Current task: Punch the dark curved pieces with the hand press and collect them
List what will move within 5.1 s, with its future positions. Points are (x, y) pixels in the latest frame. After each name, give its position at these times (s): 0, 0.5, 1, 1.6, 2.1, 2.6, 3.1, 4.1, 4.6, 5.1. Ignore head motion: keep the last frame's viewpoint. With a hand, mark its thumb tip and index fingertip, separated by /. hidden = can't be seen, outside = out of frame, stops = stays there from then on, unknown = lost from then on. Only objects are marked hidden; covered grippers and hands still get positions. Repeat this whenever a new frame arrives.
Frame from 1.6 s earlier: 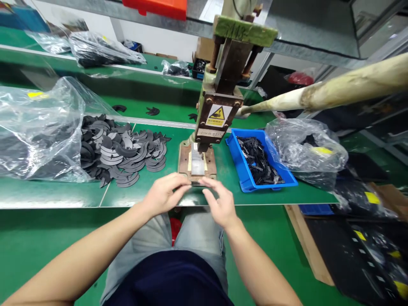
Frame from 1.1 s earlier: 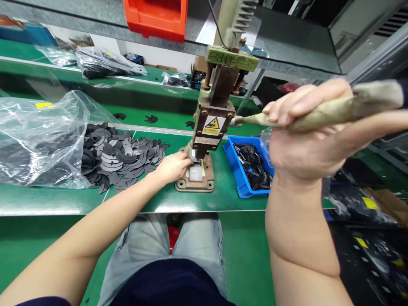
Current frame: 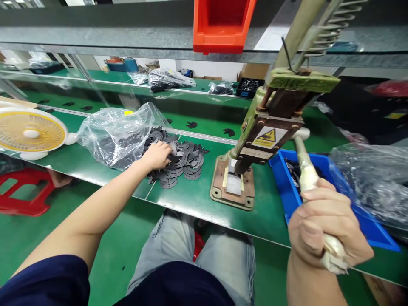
dark curved piece: hidden hidden (176, 157) (206, 182) (221, 173) (230, 171) (234, 176) stops
dark curved piece: hidden hidden hidden hidden hidden hidden hidden (176, 154) (207, 179) (224, 170)
left hand: (170, 160)/(172, 154) (170, 162)/(172, 157) (173, 156)/(174, 153) (208, 184)/(207, 181) (228, 175)/(220, 174) (238, 177)/(229, 172) (237, 177)/(235, 174) (174, 160)/(170, 158) (209, 182)/(207, 182) (230, 172)/(221, 173)

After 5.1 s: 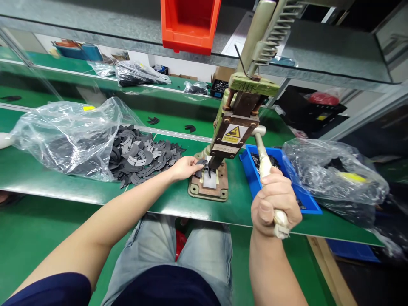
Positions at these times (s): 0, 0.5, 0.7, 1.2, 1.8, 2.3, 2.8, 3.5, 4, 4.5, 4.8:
cream press lever handle: (266, 167) (267, 167) (266, 167) (268, 166) (331, 126) stops
dark curved piece: (210, 171) (210, 171) (210, 171) (210, 171) (205, 170) (211, 196) (212, 198) (212, 200) (207, 196) (204, 203) (222, 198)
dark curved piece: (200, 166) (203, 166) (203, 165) (202, 166) (197, 169) (203, 189) (206, 188) (204, 189) (201, 194) (199, 199) (219, 194)
left hand: (206, 167)/(198, 168) (207, 167)/(200, 167) (208, 168)/(199, 167) (208, 168)/(200, 168) (204, 168)/(193, 171) (211, 192)/(197, 195) (212, 195)/(200, 196) (214, 195)/(201, 195) (204, 194)/(192, 199) (210, 200)/(207, 204) (195, 195)/(188, 200)
right hand: (262, 200)/(263, 206) (262, 199)/(264, 207) (263, 199)/(265, 208) (265, 199)/(264, 208) (262, 169)/(271, 158) (204, 195)/(206, 194) (208, 197)/(209, 197) (207, 197)/(207, 197) (205, 202)/(203, 198) (213, 207)/(210, 202) (231, 189)/(230, 191)

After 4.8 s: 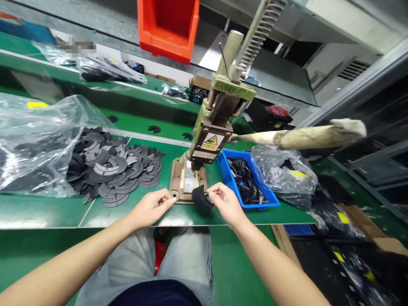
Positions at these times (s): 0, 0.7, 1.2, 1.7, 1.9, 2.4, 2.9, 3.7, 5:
cream press lever handle: (284, 139) (284, 139) (284, 139) (284, 139) (284, 139) (284, 139) (284, 139) (249, 168) (240, 173)
small black plastic strip: hidden hidden (236, 176) (253, 176) (224, 196) (194, 216) (185, 186) (190, 175) hidden
left hand: (176, 200)/(169, 206) (172, 210)/(165, 215) (173, 213)/(166, 217) (172, 206)/(166, 212) (184, 209)/(183, 206) (189, 222)/(192, 216) (179, 188)/(182, 187) (183, 176)/(188, 176) (165, 167)/(159, 169)
right hand: (210, 191)/(209, 194) (242, 152)/(243, 151) (236, 187)/(238, 184) (257, 177)/(252, 173) (230, 197)/(231, 194) (200, 217)/(204, 215) (219, 193)/(225, 181) (254, 193)/(256, 206) (237, 205)/(238, 214)

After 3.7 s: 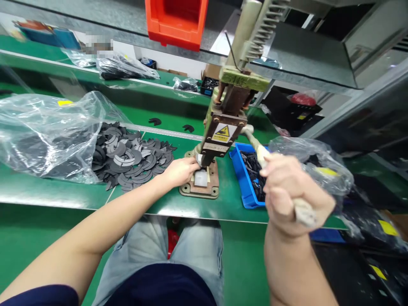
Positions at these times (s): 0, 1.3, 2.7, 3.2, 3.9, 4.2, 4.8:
cream press lever handle: (266, 160) (255, 166) stops
dark curved piece: hidden (173, 159) (201, 168) stops
dark curved piece: hidden hidden hidden (164, 160) (176, 170) (186, 166) (194, 163)
left hand: (195, 169)/(200, 170) (177, 160)/(171, 162) (160, 163)/(164, 158) (157, 168)/(164, 165) (174, 179)/(170, 174) (189, 165)/(181, 161) (197, 165)/(191, 164)
right hand: (271, 188)/(274, 201) (251, 200)/(252, 210) stops

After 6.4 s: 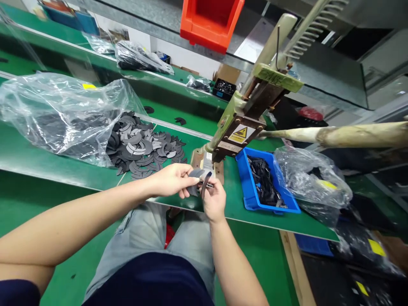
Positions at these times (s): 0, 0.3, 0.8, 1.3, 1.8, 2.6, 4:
dark curved piece: (205, 184) (208, 192) (203, 191) (205, 200) (210, 201) hidden hidden
dark curved piece: (196, 178) (198, 184) (197, 187) (202, 198) (203, 201) hidden hidden
left hand: (205, 182)/(193, 183) (207, 188)/(197, 190) (202, 182)/(196, 178) (210, 192)/(191, 193) (209, 191)/(200, 196) (192, 200)/(183, 203) (192, 204)/(183, 206)
right hand: (200, 186)/(203, 182) (200, 189)/(201, 189) (205, 196)/(203, 190) (207, 203)/(205, 197) (218, 199)/(216, 198) (275, 134)/(280, 132) (256, 195)/(257, 192)

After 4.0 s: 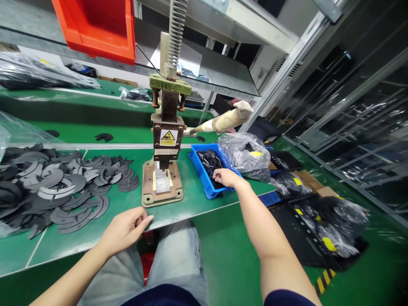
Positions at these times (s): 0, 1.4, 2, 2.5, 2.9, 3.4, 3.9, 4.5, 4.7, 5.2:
cream press lever handle: (218, 124) (218, 124) (218, 124) (209, 131) (195, 158) (196, 158) (194, 157) (196, 158) stops
small black plastic strip: hidden (161, 204) (151, 180) (161, 173) (160, 173) hidden hidden hidden hidden hidden
dark curved piece: hidden hidden hidden hidden hidden (128, 180) (129, 178) (136, 177) (143, 172) (155, 172)
left hand: (151, 219)/(142, 226) (153, 208)/(162, 202) (145, 185)/(148, 182) (153, 175)/(159, 174) (151, 175)/(159, 173) (128, 187)/(124, 182) (132, 185)/(129, 177) (139, 185)/(130, 183) (147, 174)/(138, 174) (162, 168)/(152, 172)
right hand: (211, 180)/(212, 178) (168, 202)/(167, 201) (201, 160)/(198, 159) (209, 125)/(214, 134) (193, 185)/(199, 192) (194, 189)/(199, 192) (194, 187)/(198, 192) (195, 186)/(198, 191) stops

